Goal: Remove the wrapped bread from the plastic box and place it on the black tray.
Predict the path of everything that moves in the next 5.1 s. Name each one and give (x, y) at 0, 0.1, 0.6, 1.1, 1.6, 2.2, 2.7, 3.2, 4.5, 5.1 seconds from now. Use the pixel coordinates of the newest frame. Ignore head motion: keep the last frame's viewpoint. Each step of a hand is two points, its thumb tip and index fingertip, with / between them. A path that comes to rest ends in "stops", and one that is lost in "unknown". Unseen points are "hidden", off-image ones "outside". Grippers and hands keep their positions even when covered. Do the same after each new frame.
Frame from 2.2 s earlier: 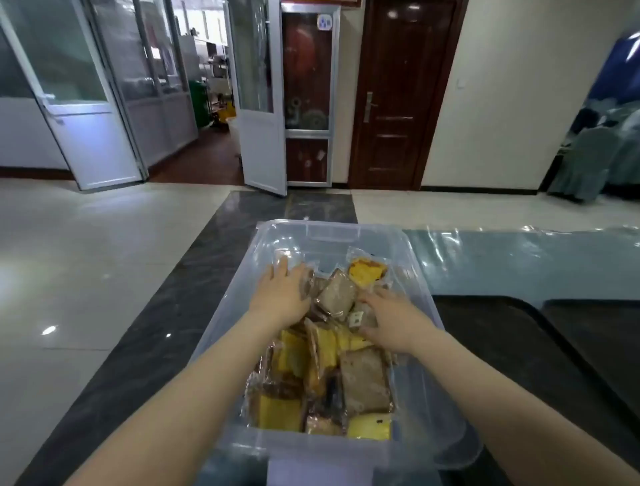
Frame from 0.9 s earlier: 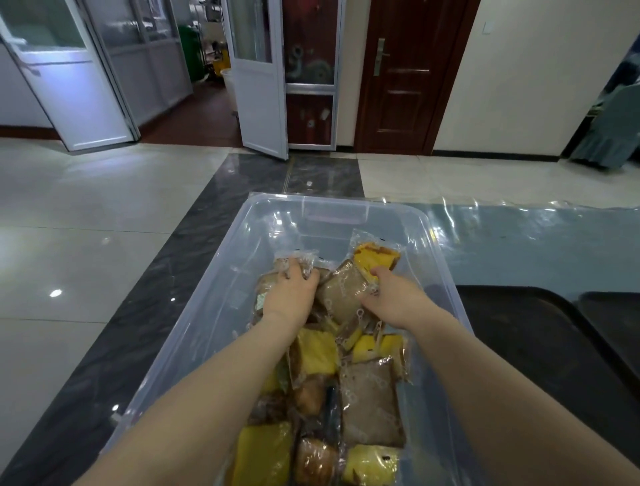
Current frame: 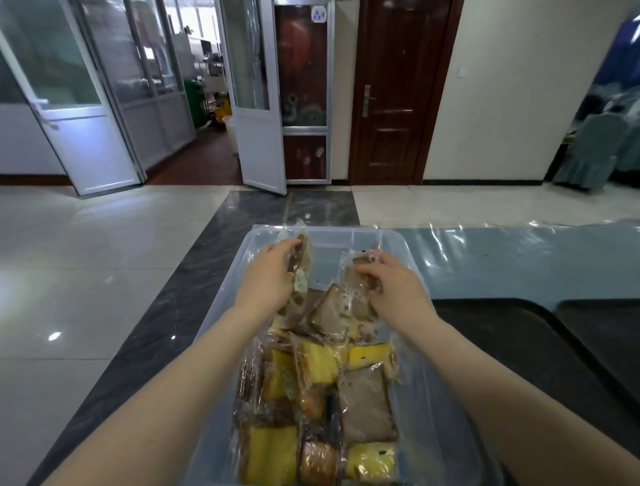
bunch of wrapped brown bread: (299, 265) (314, 259) (494, 266) (550, 388) (536, 455) (533, 472) stops
bunch of wrapped brown bread: (358, 286) (369, 283) (542, 306) (605, 425) (594, 459) (605, 475) stops
bunch of wrapped brown bread: (328, 311) (328, 311) (328, 311) (328, 311) (328, 311) (328, 311) (328, 311) (313, 310) (351, 275) (345, 275)
bunch of wrapped brown bread: (366, 403) (366, 403) (366, 403) (366, 403) (366, 403) (366, 403) (366, 403) (366, 403) (365, 400) (352, 369)
left hand: (286, 271)/(297, 234) (302, 266)/(312, 226) (492, 279)/(505, 227) (567, 401)/(573, 358) outside/(620, 448) (624, 383)/(615, 337) (388, 287)/(388, 259) (298, 305)/(287, 270) (359, 362)/(363, 326) (347, 368)/(341, 344)
right hand: (371, 289)/(353, 264) (387, 290)/(367, 259) (581, 323)/(584, 287) outside outside/(631, 457) (601, 409)/(575, 380) (412, 297)/(409, 285) (334, 302)/(297, 283) (365, 273)/(360, 265) (364, 270)/(352, 264)

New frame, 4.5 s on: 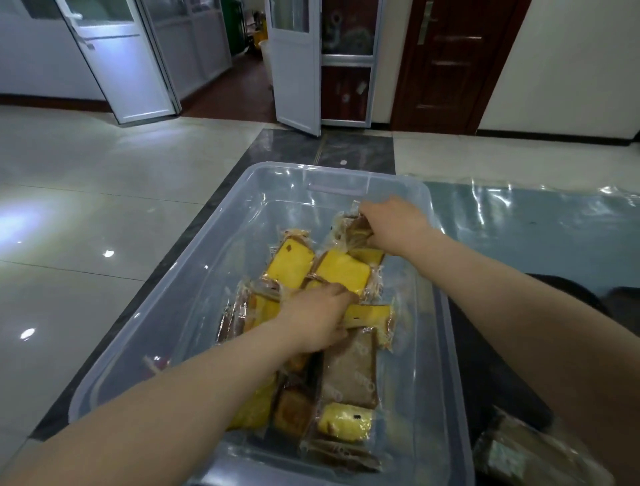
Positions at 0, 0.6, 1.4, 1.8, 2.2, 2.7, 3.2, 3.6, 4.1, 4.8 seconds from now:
bunch of wrapped brown bread: (355, 230) (343, 229) (345, 253) (349, 264) (362, 228) (552, 257) (581, 346) (536, 367) (559, 377) (595, 381)
bunch of wrapped brown bread: (350, 366) (342, 333) (351, 418) (325, 412) (295, 299) (530, 283) (565, 366) (541, 371) (603, 425) (571, 484)
left hand: (348, 328)/(360, 289) (333, 332)/(331, 305) (330, 475)/(345, 417) (312, 404)/(312, 401) (266, 292)/(262, 300) (492, 235)/(494, 251) (562, 336)/(566, 346) (553, 386)/(542, 377) (620, 427)/(616, 423) (381, 301)/(386, 273)
right hand: (373, 230)/(368, 220) (371, 226)/(358, 217) (378, 256)/(362, 247) (382, 267)/(362, 258) (394, 262)/(382, 228) (623, 301)/outside outside (621, 419)/(610, 376) outside/(623, 375) (413, 322)/(402, 294)

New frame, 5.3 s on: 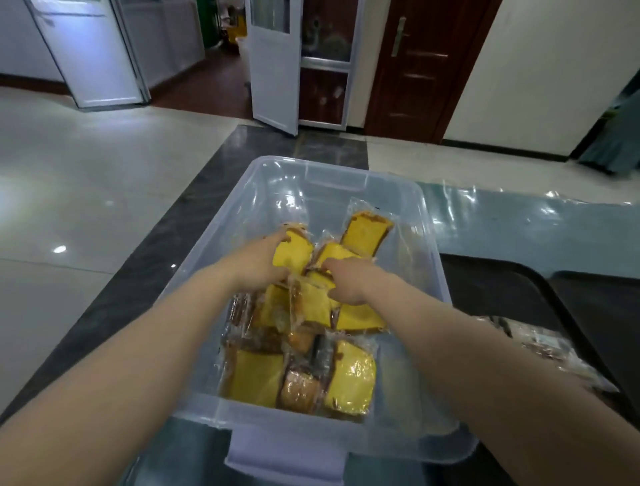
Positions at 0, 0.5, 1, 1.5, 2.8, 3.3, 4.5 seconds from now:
bunch of wrapped brown bread: hidden hidden hidden hidden (271, 326) (286, 251) (542, 292)
bunch of wrapped yellow bread: (315, 299) (315, 299) (335, 305) (318, 304) (327, 276) (337, 251) (593, 298)
left hand: (292, 270)/(291, 235) (274, 294)/(273, 262) (294, 278)/(281, 246) (298, 266)/(284, 246) (253, 307)/(273, 284) (253, 243)/(266, 230) (601, 304)/(584, 273)
right hand: (331, 290)/(324, 263) (356, 313)/(350, 282) (354, 282)/(348, 272) (284, 307)/(301, 264) (344, 278)/(338, 272) (361, 241)/(351, 227) outside

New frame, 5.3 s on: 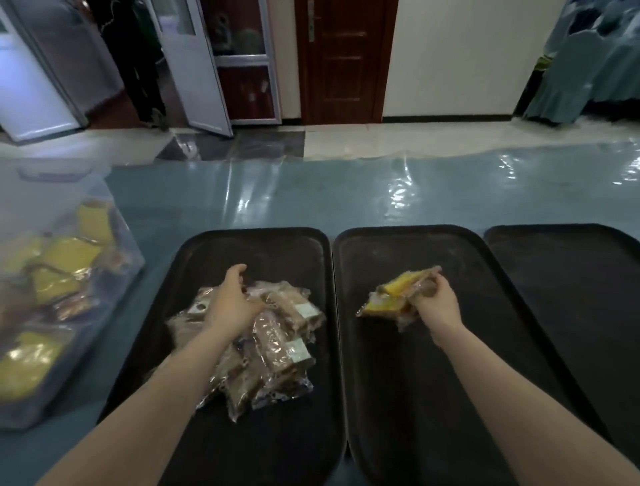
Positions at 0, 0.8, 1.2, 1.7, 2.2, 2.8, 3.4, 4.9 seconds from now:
bunch of wrapped brown bread: (283, 331) (286, 316) stops
bunch of wrapped yellow bread: (10, 252) (10, 252) (10, 252) (10, 252) (10, 252) (26, 256) (39, 268) outside
bunch of wrapped yellow bread: (68, 256) (68, 256) (68, 256) (68, 256) (68, 256) (54, 265) (56, 277) outside
left hand: (268, 303)/(245, 268) (214, 354)/(203, 307) outside outside outside outside/(8, 271) (0, 287)/(4, 272) outside
right hand: (413, 289)/(423, 270) (308, 358)/(314, 321) (32, 385)/(50, 344) outside outside (49, 249)/(55, 236) (35, 286)/(62, 268) outside

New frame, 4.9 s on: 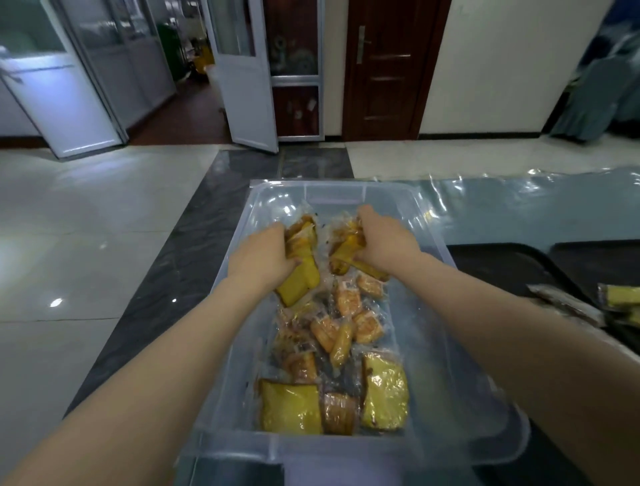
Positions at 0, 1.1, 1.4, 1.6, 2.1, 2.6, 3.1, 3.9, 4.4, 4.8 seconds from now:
bunch of wrapped yellow bread: (299, 261) outside outside outside outside stops
bunch of wrapped yellow bread: (350, 248) outside outside outside outside outside stops
wrapped yellow bread slice: (290, 408) (290, 408) (290, 408) (290, 408) (290, 408) (290, 408) (290, 408) (290, 408) (291, 411) (306, 364)
wrapped yellow bread slice: (384, 391) (384, 391) (384, 391) (384, 391) (384, 391) (384, 391) (384, 391) (384, 391) (385, 407) (365, 384)
left hand: (301, 255)/(285, 245) outside outside outside outside outside (466, 313)/(459, 275) (292, 365)/(311, 328) (288, 404)/(290, 367) (291, 346)/(297, 342)
right hand: (355, 253)/(361, 227) outside outside outside outside outside (475, 310)/(462, 286) (373, 353)/(378, 338) (367, 392)/(363, 361) (357, 357)/(356, 350)

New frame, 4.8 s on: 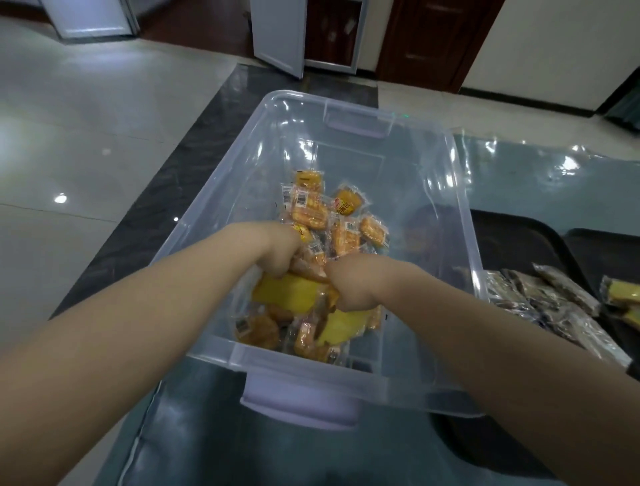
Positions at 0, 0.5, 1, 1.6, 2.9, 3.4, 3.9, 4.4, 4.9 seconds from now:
wrapped yellow bread slice: (290, 291) (356, 186) outside outside outside outside hidden hidden hidden
wrapped yellow bread slice: (345, 321) (391, 226) outside outside outside hidden hidden hidden hidden
left hand: (278, 271)/(285, 269) (337, 191)/(354, 153) (605, 197)/outside outside outside (597, 254)/outside (331, 180)/(342, 149) (327, 179)/(322, 144) (311, 240)/(317, 186)
right hand: (342, 294)/(343, 288) (405, 238)/(395, 206) outside outside outside (556, 259)/(585, 241) (386, 230)/(380, 210) (355, 209)/(360, 184) (319, 244)/(343, 196)

